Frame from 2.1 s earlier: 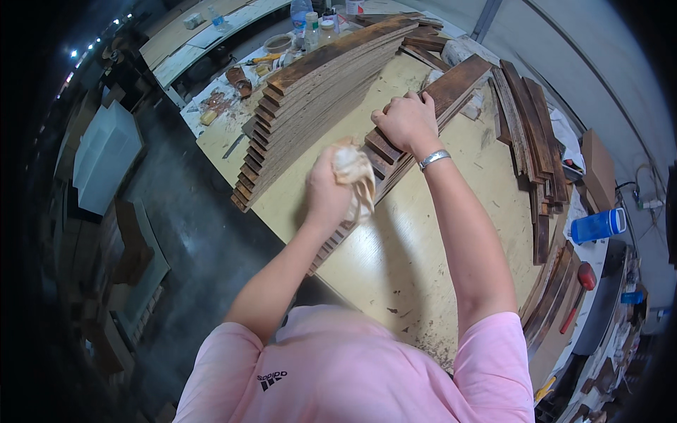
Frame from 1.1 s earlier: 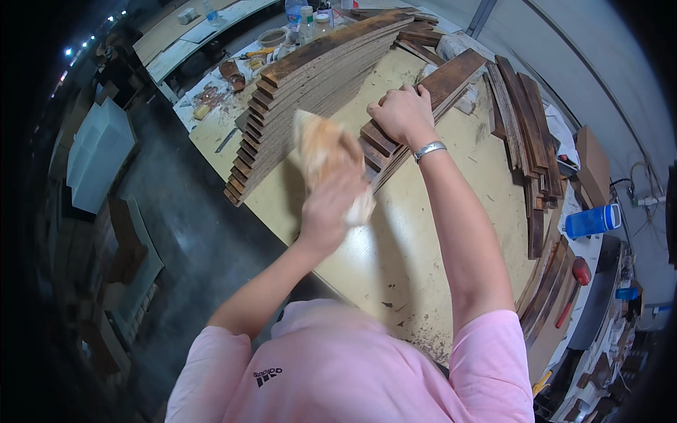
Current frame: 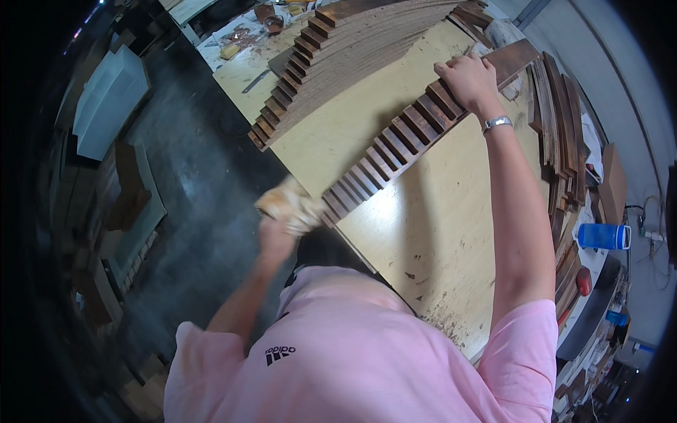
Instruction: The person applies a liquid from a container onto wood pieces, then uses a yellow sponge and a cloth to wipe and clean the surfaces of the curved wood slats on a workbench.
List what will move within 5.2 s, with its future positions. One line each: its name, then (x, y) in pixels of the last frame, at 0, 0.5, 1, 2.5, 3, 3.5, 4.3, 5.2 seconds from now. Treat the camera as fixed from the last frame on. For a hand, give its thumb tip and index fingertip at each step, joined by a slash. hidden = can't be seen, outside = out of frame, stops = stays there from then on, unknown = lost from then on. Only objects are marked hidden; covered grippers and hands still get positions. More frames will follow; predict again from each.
stained cream cloth: (291, 206) (321, 192) (321, 196) (328, 180) (324, 173) (320, 176) (334, 194) (319, 138)
left hand: (296, 217)/(294, 205) (330, 200)/(327, 186) (327, 201)/(325, 186) (341, 190)/(348, 170) (332, 179)/(336, 158) (328, 177)/(332, 157) (339, 234)/(351, 226) (240, 116)/(245, 109)
right hand: (437, 67)/(446, 76) (444, 69)/(448, 74) (438, 67)/(446, 74) (436, 66)/(443, 75) (438, 66)/(444, 75) (437, 65)/(445, 73) (437, 67)/(445, 75) (448, 76)/(452, 82)

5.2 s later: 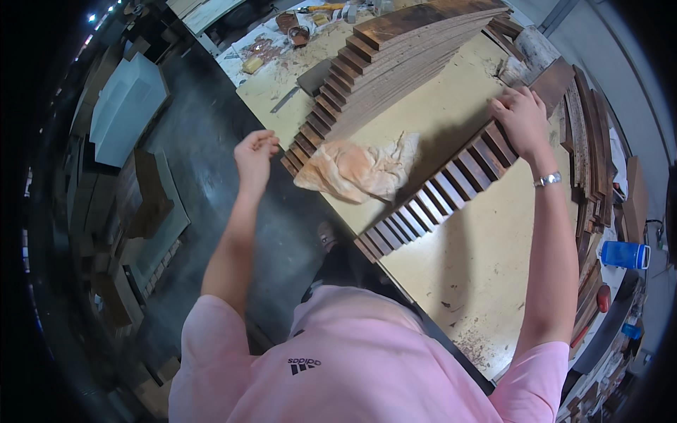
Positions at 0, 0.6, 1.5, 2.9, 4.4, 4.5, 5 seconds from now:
yellow sponge: (253, 65) (255, 65) (359, 221) (380, 236) (378, 246) (390, 270) (364, 258)
left hand: (269, 141)/(273, 133) (255, 72)/(249, 63) (356, 226)/(344, 204) (377, 246)/(368, 228) (371, 252)/(363, 234) (379, 269)/(373, 251) (362, 265)/(353, 250)
right hand: (492, 105)/(494, 109) (508, 118)/(514, 130) (488, 97)/(490, 100) (480, 94)/(485, 99) stops

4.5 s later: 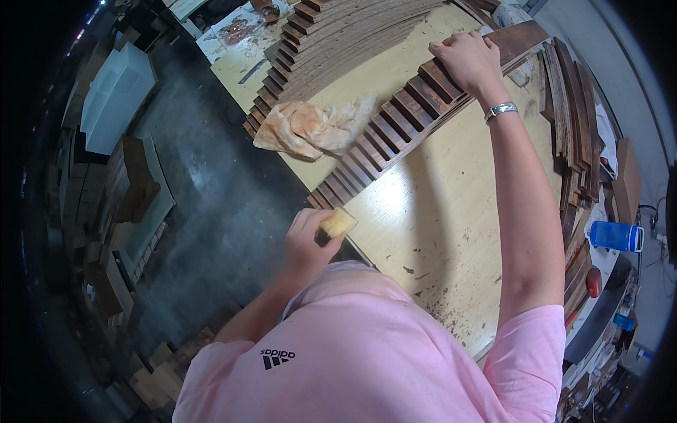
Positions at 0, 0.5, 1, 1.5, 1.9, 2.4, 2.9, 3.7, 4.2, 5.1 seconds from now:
stained cream cloth: (312, 128) (312, 128) (312, 128) (312, 128) (312, 128) (312, 128) (312, 128) (325, 129) (399, 119) (334, 183)
yellow sponge: (337, 223) (315, 211) (302, 202) (299, 203) (312, 229) (232, 111) (230, 44) (226, 39) stops
left hand: (334, 227)/(325, 206) (319, 224)/(308, 207) (309, 214)/(296, 200) (304, 216)/(291, 200) (313, 240)/(303, 221) (234, 119)/(227, 118) (231, 52)/(225, 49) (313, 149)/(337, 130) (409, 168)/(419, 162) (335, 177)/(344, 171)
right hand: (432, 46)/(444, 53) (435, 45)/(444, 56) (437, 44)/(445, 55) (437, 44)/(446, 56) (437, 46)/(446, 54) (444, 55)/(453, 64) (458, 70)/(466, 80) (444, 55)/(455, 70) (426, 48)/(449, 69) (418, 50)/(436, 66)

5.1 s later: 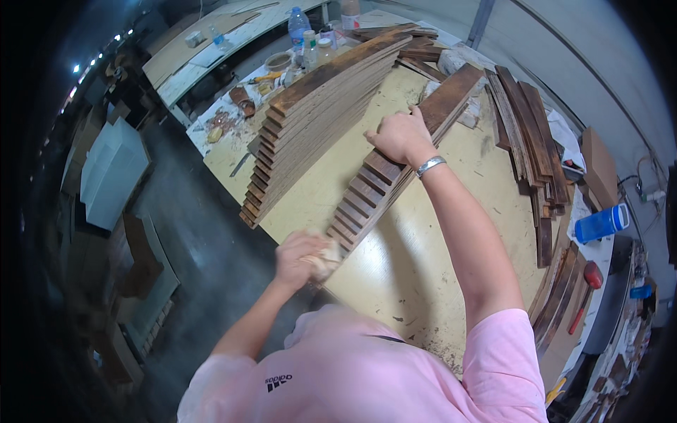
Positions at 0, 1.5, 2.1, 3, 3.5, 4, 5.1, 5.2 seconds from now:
stained cream cloth: (320, 257) (321, 240) (338, 201) (331, 198) (311, 246) (307, 259) (315, 236) (302, 245)
left hand: (321, 252)/(327, 246) (327, 265)/(330, 265) (346, 205)/(339, 198) (335, 196)/(326, 185) (318, 285)/(322, 275) (307, 270)/(301, 255) (318, 262)/(323, 256) (302, 259)/(306, 252)
right hand: (368, 133)/(387, 142) (373, 132)/(388, 136) (374, 133)/(389, 136) (371, 131)/(387, 132) (369, 131)/(385, 132) (380, 214)/(349, 187) (360, 144)/(390, 154) (360, 143)/(390, 153)

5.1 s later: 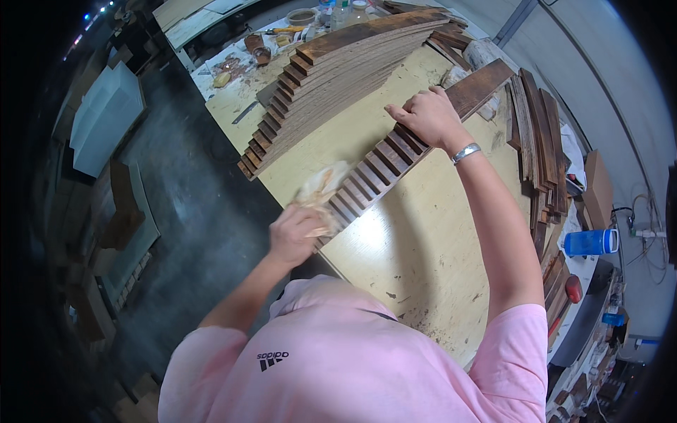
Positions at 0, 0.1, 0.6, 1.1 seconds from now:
stained cream cloth: (319, 197) (303, 204) (278, 238) (269, 246)
left hand: (318, 225)/(325, 220) (301, 220)/(307, 213) (282, 246)/(287, 240) (268, 257)/(273, 245)

